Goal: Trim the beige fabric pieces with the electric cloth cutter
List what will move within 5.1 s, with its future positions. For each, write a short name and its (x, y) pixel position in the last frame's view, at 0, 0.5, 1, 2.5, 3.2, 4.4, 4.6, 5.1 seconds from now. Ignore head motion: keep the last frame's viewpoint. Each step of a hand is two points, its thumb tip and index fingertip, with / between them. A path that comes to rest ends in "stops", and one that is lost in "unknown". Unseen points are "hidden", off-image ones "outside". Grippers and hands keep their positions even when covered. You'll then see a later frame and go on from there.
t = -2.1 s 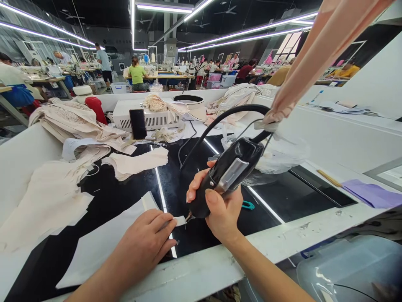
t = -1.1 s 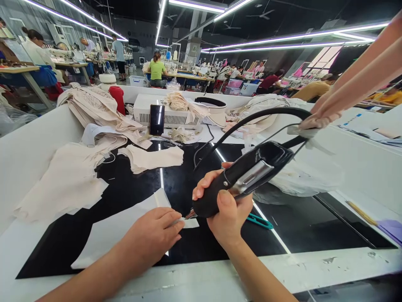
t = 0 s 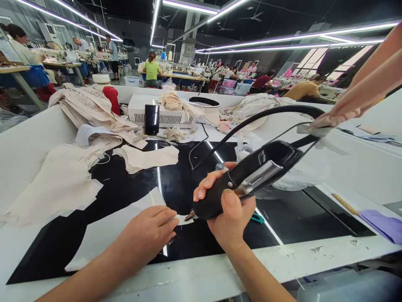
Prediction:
black electric cloth cutter: (245, 179) (234, 182) (246, 184) (229, 169) (226, 169) (223, 168) (224, 173) (229, 179)
off-white fabric piece with seam: (114, 230) (114, 231) (114, 230) (158, 236) (157, 238) (155, 240) stops
left hand: (174, 230)/(181, 222) (175, 230)/(181, 222) (172, 230)/(181, 224) (173, 224)/(178, 209) (170, 222)/(173, 209) (170, 224)/(179, 207) (170, 225)/(180, 207) (169, 225)/(182, 205)
right hand: (220, 184)/(225, 167) (212, 190)/(219, 171) (220, 188)/(226, 171) (209, 174)/(217, 167) (206, 175)/(214, 168) (203, 174)/(210, 170) (203, 179)/(212, 170) (209, 188)/(212, 176)

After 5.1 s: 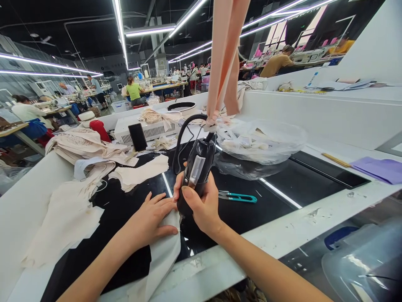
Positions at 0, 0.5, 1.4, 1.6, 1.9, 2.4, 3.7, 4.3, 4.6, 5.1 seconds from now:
black electric cloth cutter: (197, 172) (196, 174) (199, 179) (206, 177) (205, 183) (215, 184) (178, 164) (182, 165) (181, 165) (192, 167)
off-white fabric piece with seam: (164, 251) (165, 252) (167, 259) (156, 255) (151, 255) (154, 256) (156, 258) (155, 260) stops
left hand: (174, 231)/(182, 208) (175, 231)/(181, 207) (163, 245)/(175, 239) (148, 242)/(170, 244) (156, 225)/(171, 220) (160, 221)/(170, 217) (161, 226)/(172, 219) (160, 227)/(171, 218) (160, 226)/(171, 219) (172, 229)/(178, 227)
right hand: (181, 185)/(187, 173) (180, 187)/(185, 175) (180, 193)/(189, 185) (188, 191)/(193, 177) (189, 196)/(192, 177) (198, 199)/(200, 181) (161, 172)/(170, 164) (167, 175)/(175, 166) (167, 174)/(174, 167) (176, 179)/(183, 168)

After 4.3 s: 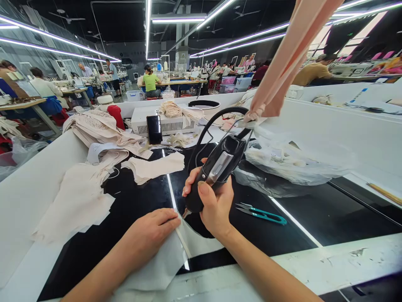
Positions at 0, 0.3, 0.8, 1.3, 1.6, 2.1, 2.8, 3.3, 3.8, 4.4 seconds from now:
black electric cloth cutter: (215, 170) (213, 170) (231, 176) (220, 180) (217, 181) (225, 185) (271, 198) (263, 195) (247, 192) (232, 188)
off-white fabric piece with seam: (162, 262) (161, 263) (164, 265) (164, 268) (163, 268) (163, 270) (169, 254) stops
left hand: (170, 228)/(182, 221) (170, 227)/(181, 222) (183, 234)/(190, 233) (179, 238)/(189, 235) (177, 239)/(189, 235) (176, 240)/(189, 237) (194, 249)/(201, 246) (191, 251)/(199, 249) (188, 249)/(200, 246) (188, 247)/(199, 246)
right hand: (197, 179)/(204, 169) (196, 178)/(202, 170) (209, 186)/(215, 174) (198, 187)/(207, 178) (195, 187)/(204, 180) (201, 190)/(209, 179) (239, 207)/(244, 187) (236, 206)/(235, 185) (220, 201)/(225, 186) (205, 197)/(213, 184)

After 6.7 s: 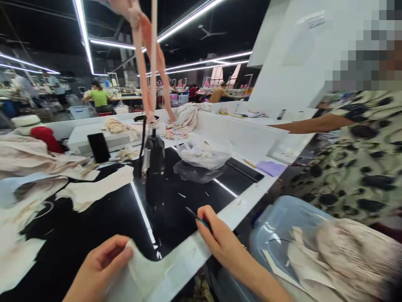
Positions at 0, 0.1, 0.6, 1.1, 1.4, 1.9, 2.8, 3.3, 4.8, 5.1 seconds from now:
off-white fabric piece with seam: hidden (133, 283) (123, 289) (123, 288) (124, 288) (125, 288) (125, 288) (126, 288) (126, 292) (126, 293)
teal thread snips: (199, 219) (195, 229) (146, 250) stops
right hand: (197, 220)/(195, 224) (190, 227)/(186, 226) (151, 245)/(140, 242) (147, 254)/(136, 250) (148, 254)/(136, 253) (146, 252)/(136, 257) stops

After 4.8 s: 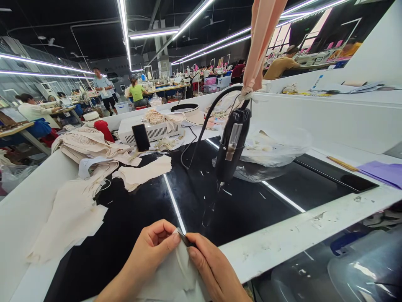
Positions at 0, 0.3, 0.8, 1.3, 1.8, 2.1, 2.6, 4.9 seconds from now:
teal thread snips: (187, 241) (186, 240) (186, 240) (186, 241) (192, 242) (191, 246) (190, 249) (235, 204)
left hand: (182, 233)/(179, 241) (183, 234)/(179, 243) (183, 236)/(179, 243) (185, 238)/(180, 244) (185, 238)/(185, 246) (186, 243)/(185, 249) (186, 247)/(186, 253) unknown
right hand: (189, 245)/(179, 243) (188, 244)/(179, 245) (190, 245)/(180, 246) (188, 243)/(179, 246) (197, 245)/(186, 242) (195, 249)/(188, 258) (196, 249)/(190, 261) unknown

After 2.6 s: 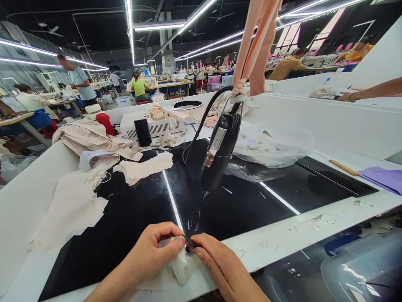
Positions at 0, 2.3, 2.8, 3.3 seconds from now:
off-white fabric piece with seam: (175, 270) hidden hidden (150, 233)
teal thread snips: (190, 243) (236, 202) stops

